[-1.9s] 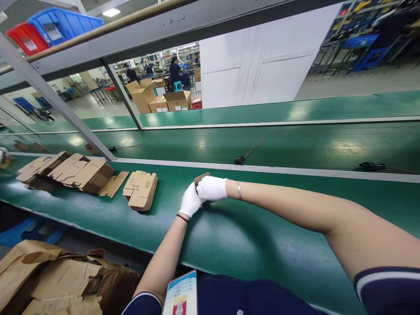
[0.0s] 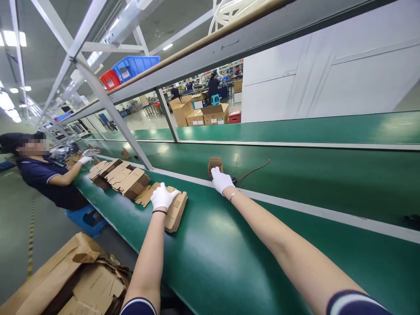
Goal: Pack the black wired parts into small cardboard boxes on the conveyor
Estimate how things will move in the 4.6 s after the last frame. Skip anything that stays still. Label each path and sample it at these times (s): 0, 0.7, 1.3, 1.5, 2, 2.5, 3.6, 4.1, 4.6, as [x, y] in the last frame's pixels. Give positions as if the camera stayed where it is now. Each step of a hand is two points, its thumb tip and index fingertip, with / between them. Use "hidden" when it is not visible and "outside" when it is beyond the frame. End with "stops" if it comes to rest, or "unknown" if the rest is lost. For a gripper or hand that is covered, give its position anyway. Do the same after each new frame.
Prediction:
small cardboard box: [215, 166] [149, 180] stops
small cardboard box: [173, 210] [243, 233] [251, 258] [253, 244] [258, 255] [262, 241] [237, 230] [228, 227] [228, 227]
black wired part: [412, 222] [412, 222] [412, 222] [412, 222] [412, 222] [412, 222] [243, 186] [253, 212] [261, 234]
left hand: [175, 190]/[164, 186] [230, 212]/[228, 205] [226, 209]/[222, 208] [233, 211]/[234, 208] [243, 223]/[244, 218] [253, 231]/[250, 222] [235, 235]/[225, 216] [264, 210]/[252, 193] [279, 242]/[267, 213]
right hand: [214, 178]/[211, 172] [237, 196]/[237, 186] [252, 223]/[241, 213] [247, 223]/[247, 214] [257, 226]/[248, 222] [268, 227]/[265, 217] [246, 184]/[249, 186] [277, 227]/[275, 237] [268, 217]/[261, 216]

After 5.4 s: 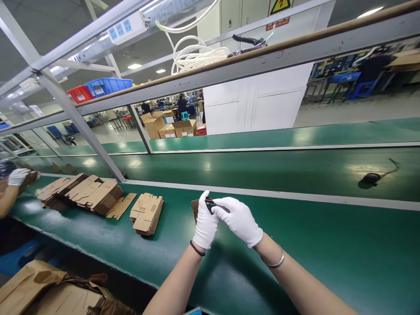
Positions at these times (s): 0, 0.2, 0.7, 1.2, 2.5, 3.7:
small cardboard box: [196, 209] [196, 209] [198, 212] [210, 203] [139, 175] [139, 175]
black wired part: [210, 205] [208, 206] [198, 216] hidden [208, 176] hidden
small cardboard box: hidden hidden hidden hidden [218, 226] [248, 224]
left hand: [219, 207]/[207, 191] [218, 211]/[199, 192] [206, 223]/[201, 204] [178, 205]/[172, 191] [200, 199]/[199, 203] [249, 221]/[246, 214]
right hand: [215, 206]/[211, 202] [210, 203]/[208, 204] [204, 214]/[204, 215] [212, 210]/[209, 211] [223, 189]/[214, 191] [257, 216]/[251, 206]

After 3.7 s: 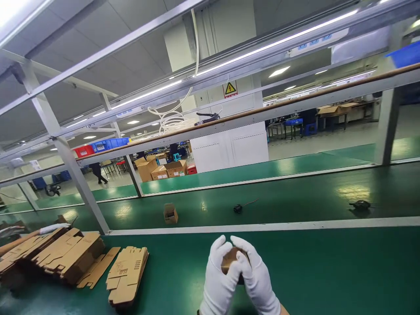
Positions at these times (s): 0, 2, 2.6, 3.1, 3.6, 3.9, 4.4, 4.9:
small cardboard box: [232, 262] [207, 261] [207, 261] [207, 261] [207, 261] [207, 261] [207, 261] [203, 251]
black wired part: [360, 206] [287, 211] [263, 272] [219, 291] [220, 303] [215, 292] [209, 266] hidden
right hand: [237, 250]/[233, 240] [288, 212]/[288, 210] [285, 288]/[284, 293] [238, 288]/[236, 287] [220, 284]/[225, 283] [220, 285]/[220, 282] [215, 262]/[214, 265] [206, 270]/[208, 272]

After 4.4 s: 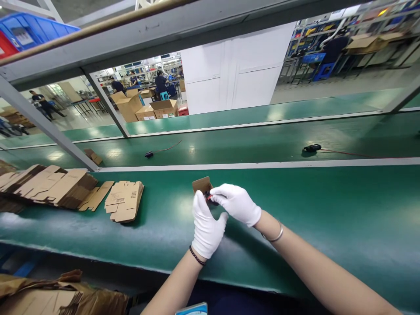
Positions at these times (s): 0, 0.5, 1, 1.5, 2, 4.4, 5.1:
small cardboard box: [203, 188] [198, 184] [204, 188] [201, 188] [206, 149] [135, 147] [135, 147]
small cardboard box: hidden hidden hidden hidden [130, 200] [215, 202] [218, 191]
left hand: [219, 211]/[195, 190] [204, 202]/[200, 189] [205, 204]/[202, 189] [207, 204]/[201, 188] [129, 181]/[122, 186] [209, 191]/[209, 190] [225, 201]/[202, 182]
right hand: [213, 193]/[211, 195] [201, 198]/[203, 199] [208, 201]/[202, 201] [208, 201]/[205, 201] [208, 156]/[206, 157] [217, 192]/[216, 195] [239, 187]/[234, 179]

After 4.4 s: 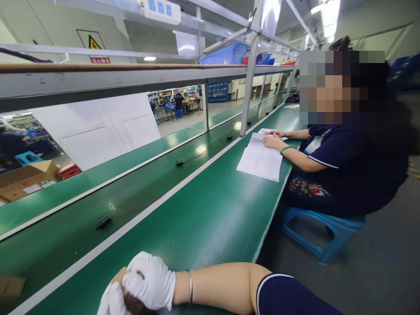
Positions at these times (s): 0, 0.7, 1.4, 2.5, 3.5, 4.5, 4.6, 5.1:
small cardboard box: [128, 293] [111, 288] [101, 289] [94, 283] [94, 283] [94, 283] [94, 283] [91, 288]
black wired part: [179, 164] [179, 164] [179, 164] [140, 189] [133, 306] outside outside outside
left hand: [120, 278]/[123, 273] [135, 283]/[91, 287] [113, 299]/[75, 304] outside [168, 286]/[144, 249] unknown
right hand: [125, 275]/[129, 277] [145, 247]/[142, 236] [131, 257]/[114, 268] [137, 190]/[144, 183] [133, 252]/[134, 254] [120, 314]/[110, 308] [117, 302]/[110, 303] [95, 280]/[95, 278]

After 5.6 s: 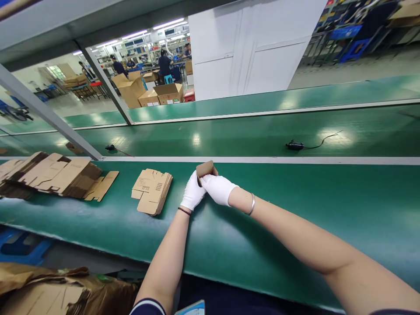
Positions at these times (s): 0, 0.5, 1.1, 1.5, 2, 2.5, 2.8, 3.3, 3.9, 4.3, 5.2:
small cardboard box: [206, 171] [225, 137] [169, 135] stops
small cardboard box: hidden [158, 192] [251, 194] [256, 203] [243, 198] [244, 204] [242, 197] [246, 184] [222, 184] [218, 185] [218, 185]
black wired part: hidden hidden outside outside outside outside outside outside outside [293, 141] [284, 158]
left hand: [209, 184]/[203, 169] [153, 171]/[139, 168] [243, 180]/[237, 173] [239, 184]/[229, 184] [227, 182]/[224, 179] [232, 190]/[236, 191] [239, 196]/[235, 191] [238, 197]/[225, 177] [219, 195]/[204, 168] [216, 186]/[197, 167] [257, 171]/[267, 176]
right hand: [210, 188]/[203, 184] [222, 145]/[219, 144] [241, 168]/[241, 159] [262, 175]/[251, 180] [241, 187]/[236, 181] [244, 193]/[238, 190] [248, 192]/[242, 185] [247, 188]/[233, 185] [266, 154]/[260, 152] [291, 145]/[285, 142] [266, 163]/[261, 164]

